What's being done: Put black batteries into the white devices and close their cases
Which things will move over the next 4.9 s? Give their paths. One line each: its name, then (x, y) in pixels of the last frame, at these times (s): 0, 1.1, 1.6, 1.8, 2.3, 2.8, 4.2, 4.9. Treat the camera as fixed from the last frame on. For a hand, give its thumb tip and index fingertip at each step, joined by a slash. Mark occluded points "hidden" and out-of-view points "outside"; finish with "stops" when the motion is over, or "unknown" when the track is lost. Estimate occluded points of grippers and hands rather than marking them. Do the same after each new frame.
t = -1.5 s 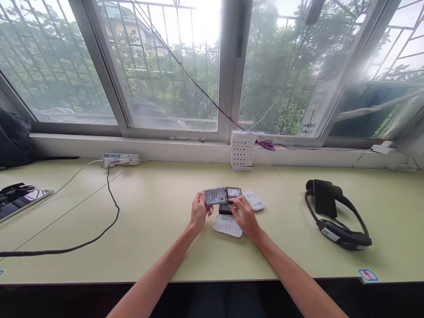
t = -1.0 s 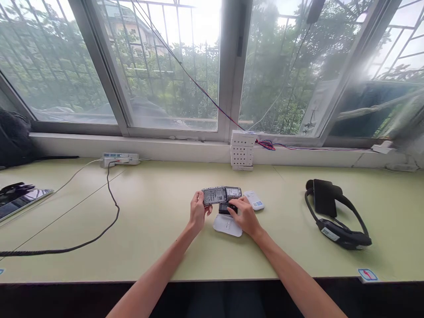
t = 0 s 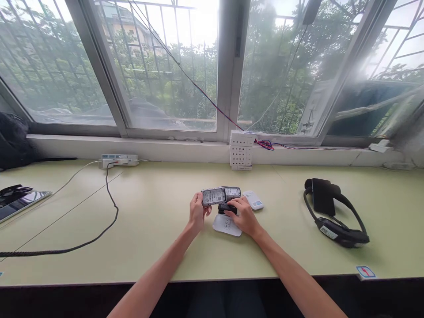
white device body: (213, 196) (210, 195) (212, 197) (216, 200) (221, 206) stops
black battery: (227, 208) (229, 201) (232, 201) (232, 200) (227, 203) (225, 203) stops
left hand: (204, 192)/(206, 197) (199, 191)/(201, 196) (203, 191)/(204, 197) (208, 193)/(208, 199) (216, 197)/(216, 202) (219, 197)/(217, 202) (221, 200)/(223, 201) (220, 200)/(222, 201)
right hand: (227, 211)/(226, 204) (235, 203)/(232, 202) (237, 202)/(232, 200) (237, 203)/(232, 199) (233, 206)/(228, 200) (232, 206)/(227, 200) (230, 210)/(223, 201) (227, 211)/(222, 202)

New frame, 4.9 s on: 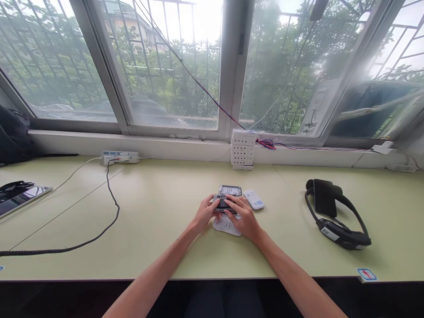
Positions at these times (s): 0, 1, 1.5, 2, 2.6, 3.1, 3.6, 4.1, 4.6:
right hand: (228, 210)/(223, 201) (233, 204)/(230, 194) (239, 200)/(238, 191) (235, 203)/(236, 189) (234, 204)/(235, 190) stops

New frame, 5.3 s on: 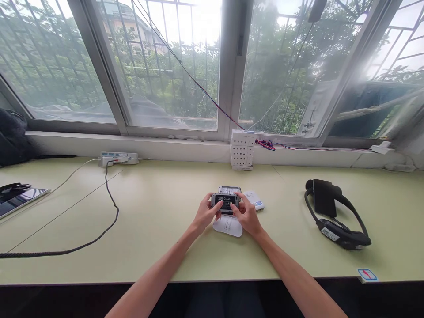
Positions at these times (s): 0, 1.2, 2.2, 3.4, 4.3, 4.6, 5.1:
white device body: (225, 203) (216, 196) (216, 197) (216, 198) (217, 200) (219, 203) (222, 204)
black battery: (225, 202) (215, 195) (216, 197) (216, 197) (216, 199) (217, 201) (219, 201)
white back cover: (228, 225) (228, 225) (226, 223) (226, 218) (227, 209) stops
left hand: (222, 201)/(220, 198) (208, 191)/(208, 195) (209, 192)/(209, 196) (209, 192)/(208, 197) (207, 192)/(211, 195) (214, 193)/(216, 194) (224, 203)/(223, 197)
right hand: (232, 205)/(233, 193) (232, 205)/(230, 203) (220, 232)/(218, 218) (222, 218)/(222, 219) (233, 205)/(229, 205) (236, 201)/(233, 198) (234, 203)/(230, 201)

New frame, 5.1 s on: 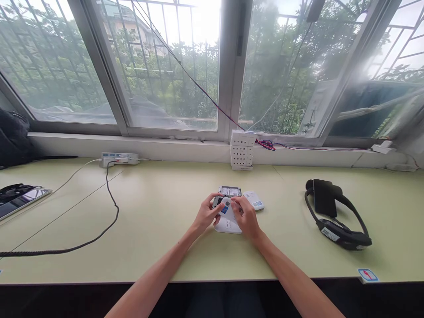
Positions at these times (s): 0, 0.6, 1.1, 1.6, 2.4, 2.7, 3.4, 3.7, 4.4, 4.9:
left hand: (224, 203)/(223, 197) (224, 202)/(223, 197) (216, 195)/(217, 195) (217, 196)/(218, 196) (218, 198)/(221, 199) (218, 199)/(221, 198) (218, 198)/(221, 198) (218, 197)/(221, 198) (218, 196)/(217, 204) (218, 197)/(215, 205)
right hand: (234, 203)/(230, 201) (232, 204)/(230, 200) (227, 209)/(227, 196) (227, 209)/(226, 197) (227, 209)/(226, 198) (228, 208)/(227, 197) (229, 208)/(228, 196) (228, 209)/(228, 196) (226, 212)/(226, 199) (225, 213)/(226, 199)

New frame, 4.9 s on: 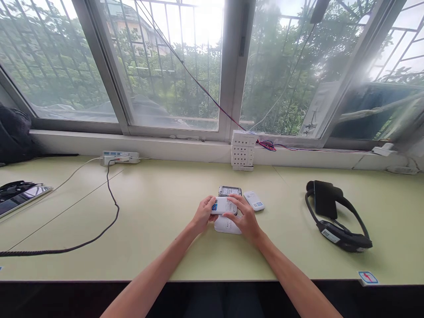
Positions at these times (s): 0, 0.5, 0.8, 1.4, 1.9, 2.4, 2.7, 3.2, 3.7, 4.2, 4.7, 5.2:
white device body: (225, 207) (225, 205) (226, 203) (226, 203) (225, 205) (224, 206) (224, 206) (226, 203) (228, 204) (226, 203) (229, 212) (228, 217)
white back cover: (225, 205) (226, 203) (226, 201) (226, 201) (225, 204) (225, 204) (225, 205) (226, 203) (228, 203) (226, 202) (229, 211) (228, 216)
left hand: (218, 197)/(215, 205) (219, 197)/(220, 202) (220, 198)/(219, 207) (221, 199)/(220, 206) (216, 194)/(220, 206) (217, 195)/(218, 205) (217, 195)/(217, 205) (219, 197)/(222, 203) (228, 208)/(229, 205) (227, 207)/(226, 203) (228, 206)/(230, 210) (229, 208)/(231, 212)
right hand: (225, 213)/(226, 199) (228, 209)/(228, 198) (230, 207)/(230, 197) (229, 207)/(230, 198) (226, 211)/(227, 199) (226, 212)/(227, 199) (226, 212)/(227, 199) (233, 205)/(234, 193) (237, 200)/(238, 191) (229, 207)/(236, 189) (232, 205)/(232, 196) (233, 202)/(229, 201)

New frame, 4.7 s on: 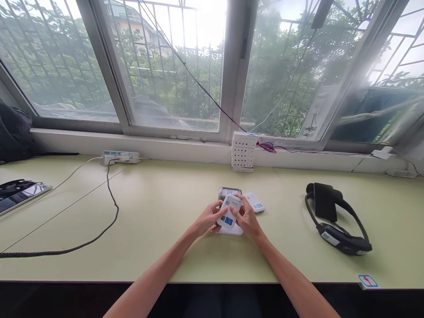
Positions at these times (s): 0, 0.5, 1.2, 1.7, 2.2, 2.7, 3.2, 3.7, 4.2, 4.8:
white device body: (229, 213) (228, 218) (227, 222) (229, 216) (229, 217) (228, 209) (224, 203) (224, 209) (225, 210) (256, 197)
white back cover: (229, 212) (228, 217) (227, 221) (229, 216) (229, 217) (228, 209) (224, 201) (224, 208) (225, 209) (256, 195)
left hand: (229, 207)/(230, 211) (229, 209)/(231, 213) (230, 211)/(231, 218) (230, 209)/(232, 211) (229, 208)/(232, 210) (225, 202)/(226, 202) (218, 196)/(219, 199) (220, 198)/(221, 202) (221, 200)/(221, 203) (219, 202)/(219, 201)
right hand: (232, 206)/(232, 197) (234, 204)/(229, 202) (233, 204)/(228, 208) (236, 201)/(232, 205) (236, 201)/(232, 205) (237, 200)/(235, 200) (233, 204)/(236, 193) (224, 218)/(225, 201) (224, 219)/(225, 201) (250, 194)/(262, 189)

